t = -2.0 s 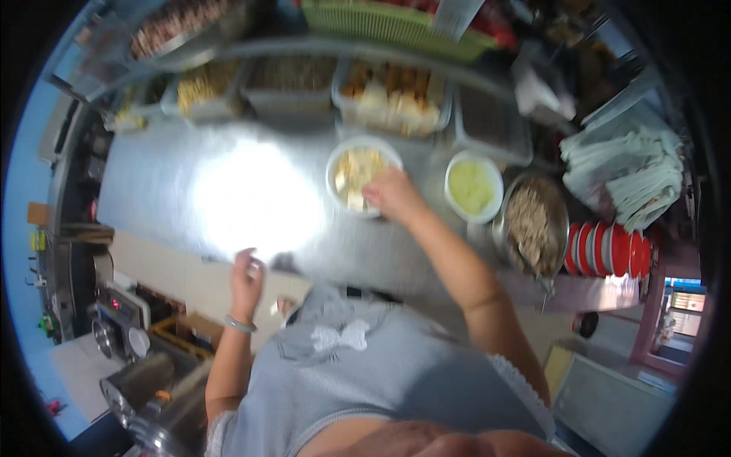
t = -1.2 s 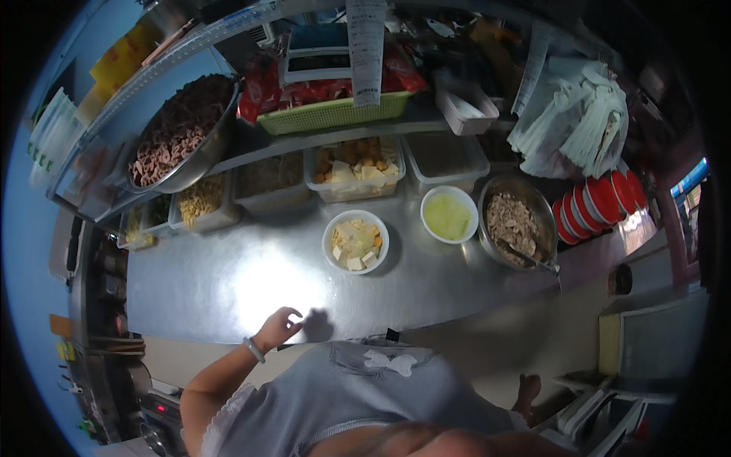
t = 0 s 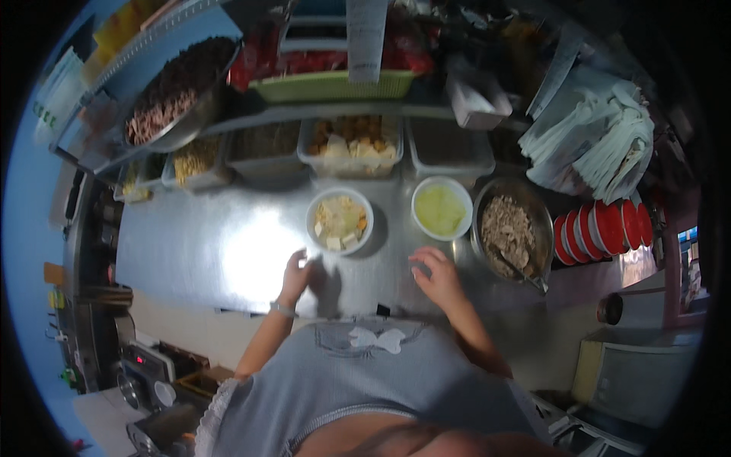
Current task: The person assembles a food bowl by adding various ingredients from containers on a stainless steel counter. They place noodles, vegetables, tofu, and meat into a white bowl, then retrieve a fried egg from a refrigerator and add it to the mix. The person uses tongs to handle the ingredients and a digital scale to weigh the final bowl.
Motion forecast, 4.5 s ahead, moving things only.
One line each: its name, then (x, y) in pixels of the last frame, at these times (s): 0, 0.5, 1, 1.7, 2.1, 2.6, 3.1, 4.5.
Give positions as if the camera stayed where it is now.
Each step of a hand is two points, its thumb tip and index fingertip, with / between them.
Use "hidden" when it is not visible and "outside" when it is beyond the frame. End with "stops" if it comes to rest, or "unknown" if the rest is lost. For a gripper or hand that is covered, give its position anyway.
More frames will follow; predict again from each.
white bowl of noodles and tofu: (339, 221) (347, 220) (233, 245) (181, 241) (184, 240) (183, 238) (225, 244) (350, 246)
reddish-brown meat strips: hidden hidden hidden hidden hidden (127, 95) (201, 221) (361, 236)
left hand: (310, 261)/(304, 251) (329, 236)/(332, 231) (221, 268)/(226, 259) (172, 260)/(176, 252) (172, 259)/(176, 250) (171, 255)/(176, 248) (201, 255)/(210, 247) (328, 260)/(333, 255)
right hand: (417, 269)/(415, 257) (396, 265)/(397, 257) (244, 214)/(234, 211) (153, 104)/(154, 98) (169, 109)/(171, 99) (129, 102)/(132, 91) (204, 226)/(213, 217) (369, 246)/(371, 244)

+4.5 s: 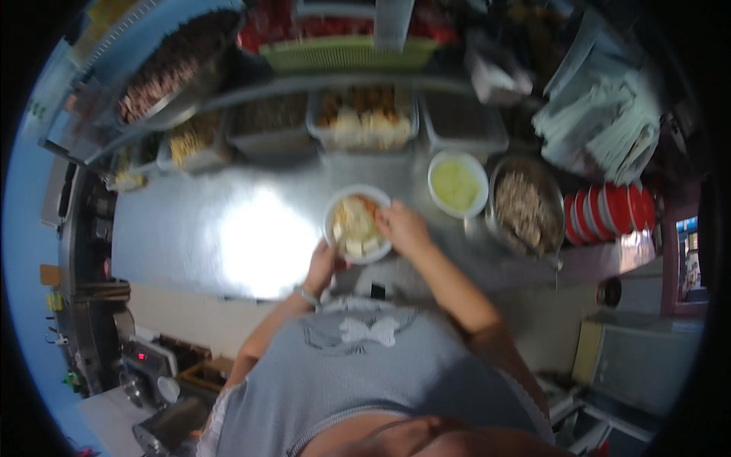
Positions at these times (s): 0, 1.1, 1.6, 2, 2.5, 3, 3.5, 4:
white bowl of noodles and tofu: (359, 224) (354, 222) (355, 200) (355, 200) (355, 200) (355, 200) (355, 200) hidden
left hand: (336, 240)/(340, 234) (319, 234)/(321, 230) (189, 168)/(296, 161) outside (351, 287)/(338, 276) (446, 328)/(448, 325) (540, 362)/(545, 362) (618, 332)/(618, 332)
right hand: (380, 222)/(382, 220) (379, 223)/(373, 214) (385, 220)/(381, 212) (396, 234)/(391, 221) (450, 307)/(455, 304) (501, 405)/(529, 403) (542, 408)/(557, 406) (575, 403)/(583, 404)

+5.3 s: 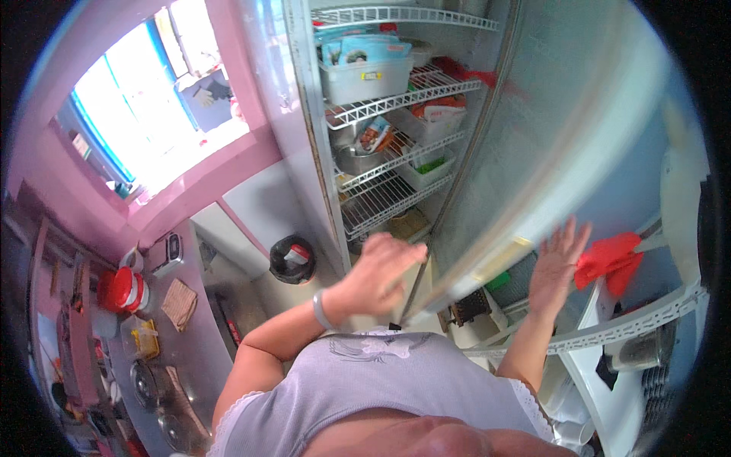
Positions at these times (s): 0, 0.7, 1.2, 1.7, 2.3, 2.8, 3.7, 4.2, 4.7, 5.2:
fried egg: hidden hidden (409, 57) (400, 55) (399, 57) (404, 53) (581, 282) outside hidden hidden
refrigerator door: (548, 149) (565, 82) (565, 82) (565, 82) (565, 82) (565, 82) (579, 192) hidden hidden hidden
round plastic lid with green label: (413, 43) (413, 43) (396, 34) (392, 34) (392, 35) (395, 30) (515, 82) hidden hidden hidden
left hand: (391, 276)/(417, 244) (389, 124)/(403, 110) (328, 134)/(332, 122) (330, 135)/(330, 129) (329, 134)/(330, 129) (328, 135)/(331, 128) (508, 295)/(516, 296) (562, 292)/(563, 285) (544, 439)/(543, 434) outside
right hand: (576, 269)/(580, 230) (457, 85)/(449, 77) (404, 43)/(401, 38) (403, 50)/(401, 50) (402, 50)/(399, 51) (407, 42)/(400, 44) (588, 294)/(605, 284) outside unknown

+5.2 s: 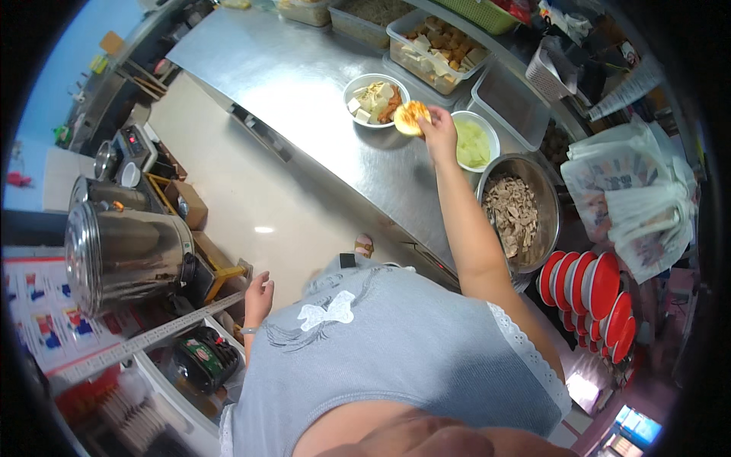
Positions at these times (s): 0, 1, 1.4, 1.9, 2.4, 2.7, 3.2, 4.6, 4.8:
fried egg: (411, 118) (403, 125) (379, 93) stops
left hand: (268, 283)/(264, 275) (353, 94)/(362, 87) (353, 102)/(361, 93) (353, 100)/(362, 91) (352, 98)/(358, 92) (347, 104)/(348, 105) (344, 105)/(343, 108) outside outside
right hand: (418, 120)/(427, 111) (411, 130)/(421, 126) (383, 102)/(389, 91) (372, 110)/(373, 98) (413, 130)/(416, 127) (411, 165)/(420, 155) (423, 225)/(433, 210) (401, 216)/(408, 206) (394, 192)/(400, 178)

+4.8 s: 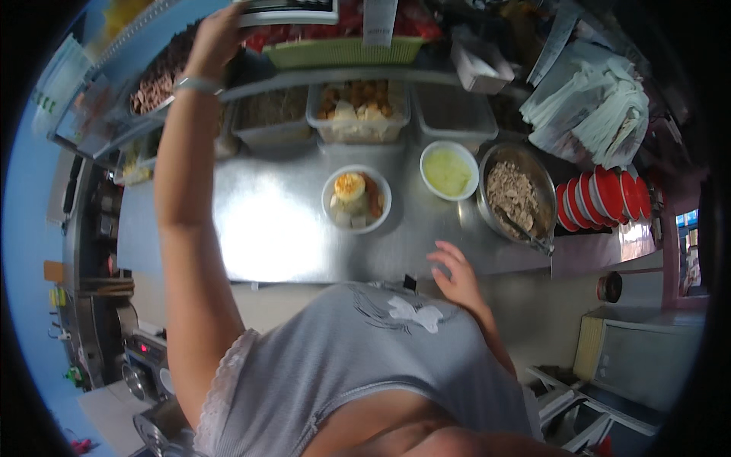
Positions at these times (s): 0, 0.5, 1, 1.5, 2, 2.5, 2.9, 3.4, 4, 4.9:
white bowl of noodles and tofu: (356, 199) (357, 198) (385, 168) (357, 172) stops
digital kitchen scale: (288, 11) (275, 243) (357, 198) (355, 204) stops
left hand: (242, 15)/(240, 12) (243, 270)/(249, 264) (336, 225)/(337, 220) (324, 254)/(326, 245) (297, 288)/(299, 278) (173, 235)/(174, 227) (158, 224)/(158, 221) (158, 235)/(159, 239) stops
right hand: (435, 269)/(431, 255) (386, 207)/(383, 198) (419, 185)/(414, 172) (395, 209)/(389, 195) (384, 240)/(369, 220) (348, 252)/(353, 235) (150, 176)/(150, 173) (126, 85)/(129, 82) (140, 82)/(143, 79) (138, 87)/(143, 84)

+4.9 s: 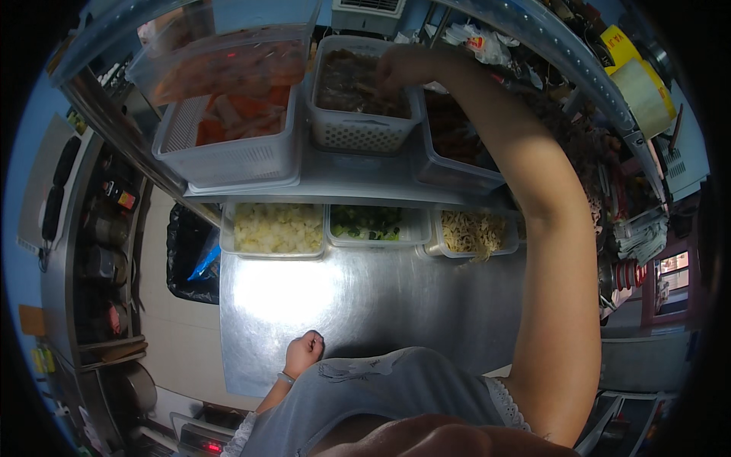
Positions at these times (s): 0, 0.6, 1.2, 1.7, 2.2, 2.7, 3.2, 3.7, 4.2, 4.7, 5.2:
metal tongs: (604, 299) (604, 299) (604, 299) (604, 299) (604, 299) (604, 299) (604, 299) (600, 298) (595, 286) (408, 55) (402, 64)
left hand: (320, 339)/(319, 344) (320, 339)/(319, 343) (319, 338)/(319, 343) (318, 338)/(318, 343) (299, 329)/(300, 332) (302, 331)/(298, 325) (395, 383)/(393, 381) (406, 374)/(405, 371) (381, 325)/(383, 315) (331, 319)/(335, 314) (327, 323)/(332, 320)
right hand: (382, 89)/(382, 88) (375, 56)/(375, 53) (381, 60)/(382, 52) (364, 81)/(371, 72) (512, 294)/(511, 266) (550, 376)/(554, 372) (602, 304)/(611, 289) (593, 312)/(603, 306) (593, 313)/(594, 280) (421, 76)/(440, 78) (406, 60)/(430, 63)

